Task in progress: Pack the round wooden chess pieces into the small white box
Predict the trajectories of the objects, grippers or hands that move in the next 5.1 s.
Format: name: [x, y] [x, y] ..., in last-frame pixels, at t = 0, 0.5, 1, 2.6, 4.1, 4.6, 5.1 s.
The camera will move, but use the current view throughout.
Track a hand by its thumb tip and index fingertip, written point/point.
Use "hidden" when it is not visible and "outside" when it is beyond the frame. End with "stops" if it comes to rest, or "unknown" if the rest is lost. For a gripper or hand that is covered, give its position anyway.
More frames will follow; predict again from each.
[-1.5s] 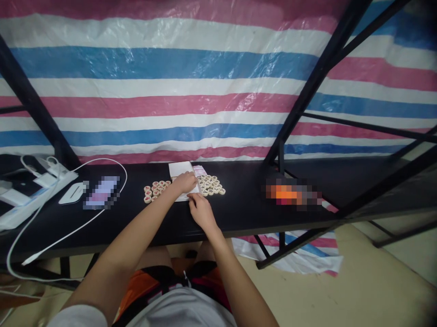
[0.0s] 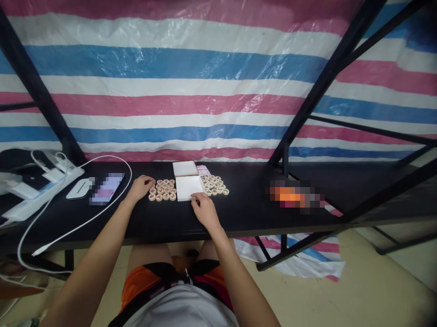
folded white chessboard sheet with red lines: [203, 170] [203, 170] [203, 170] hidden [193, 207] stops
left hand: [154, 181]/[156, 182] [148, 183]/[155, 181] [150, 183]/[157, 182] [148, 181]/[152, 175] [179, 203]/[186, 205] [182, 205]/[184, 203] [183, 207]/[184, 203]

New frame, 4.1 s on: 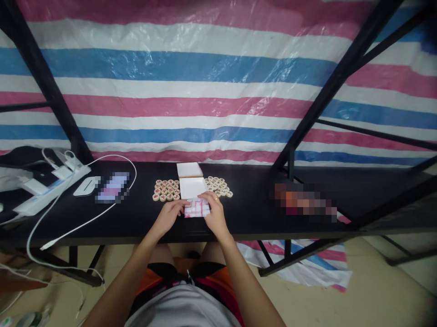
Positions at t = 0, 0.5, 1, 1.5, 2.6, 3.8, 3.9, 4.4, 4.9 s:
right hand: [205, 208]/[196, 199] [203, 209]/[195, 205] [206, 208]/[198, 209] [205, 205]/[196, 206] [199, 206]/[199, 190] [198, 201]/[198, 194] [199, 200]/[197, 199] [201, 198]/[200, 204] [201, 199]/[199, 203]

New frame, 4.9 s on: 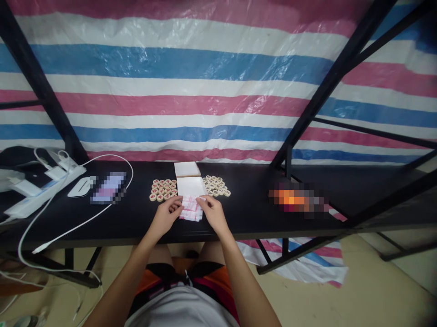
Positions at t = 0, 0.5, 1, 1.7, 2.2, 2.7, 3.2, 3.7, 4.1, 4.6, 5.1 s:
folded white chessboard sheet with red lines: [191, 208] [188, 202] [190, 194] [196, 190] [196, 191] [196, 190] [195, 190] [193, 190] stops
left hand: [183, 207]/[184, 199] [181, 203]/[182, 201] [182, 204]/[185, 199] [186, 208]/[189, 200] [186, 208]/[190, 203] stops
right hand: [198, 199]/[196, 203] [198, 200]/[194, 201] [197, 200]/[192, 201] [198, 198]/[196, 190] [201, 198]/[200, 189] [191, 205]/[191, 197] [191, 206]/[191, 196] [189, 205]/[191, 199] [190, 205]/[192, 200] [200, 200]/[200, 192] [211, 203]/[207, 193]

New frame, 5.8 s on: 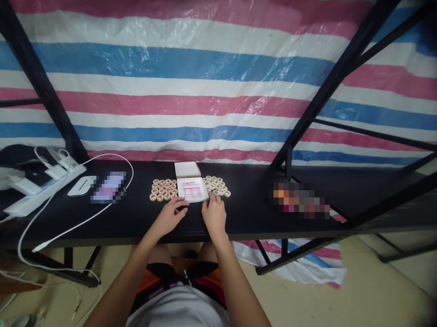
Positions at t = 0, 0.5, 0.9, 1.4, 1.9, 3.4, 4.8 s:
right hand: [208, 201]/[208, 193] [211, 203]/[209, 200] [207, 198]/[205, 195] [203, 198]/[201, 197] [203, 197]/[201, 198] [202, 200]/[201, 200] [217, 201]/[214, 198]

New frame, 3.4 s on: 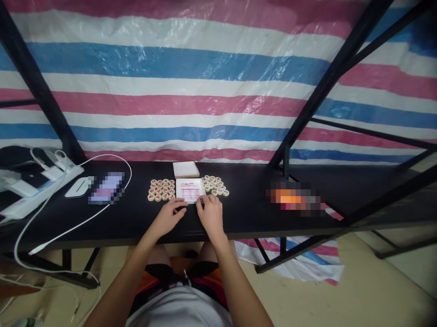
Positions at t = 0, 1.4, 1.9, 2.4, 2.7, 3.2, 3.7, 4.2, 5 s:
round wooden chess piece with dark character: hidden [215, 194] [194, 195] stops
round wooden chess piece with dark character: [226, 193] [226, 193] [226, 193] [226, 193] [226, 193] [226, 193] [226, 193] [224, 195] [189, 198]
right hand: [200, 200]/[199, 200] [216, 201]/[213, 198] [195, 196]/[192, 197] [194, 197]/[193, 200] [196, 197]/[194, 199] [211, 201]/[210, 190] [215, 200]/[215, 189] [225, 200]/[224, 197] [194, 194]/[192, 195]

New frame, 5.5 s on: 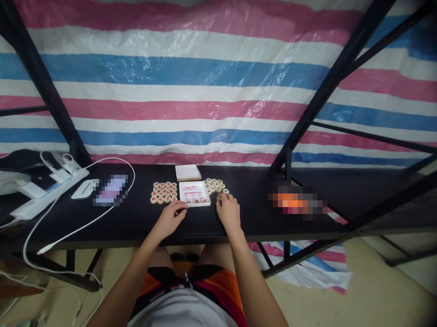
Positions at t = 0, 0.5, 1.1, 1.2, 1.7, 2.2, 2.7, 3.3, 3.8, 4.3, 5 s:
round wooden chess piece with dark character: [221, 193] [185, 198] [184, 202] [185, 202] hidden hidden hidden hidden [186, 202] stops
right hand: [219, 201]/[218, 198] [189, 199]/[186, 198] [185, 202]/[184, 201] [185, 202]/[184, 200] [185, 201]/[184, 203] [186, 202]/[186, 205] [186, 201]/[187, 204] [188, 200]/[187, 203] [189, 199]/[188, 202] [208, 194]/[203, 189] [215, 196]/[214, 193]

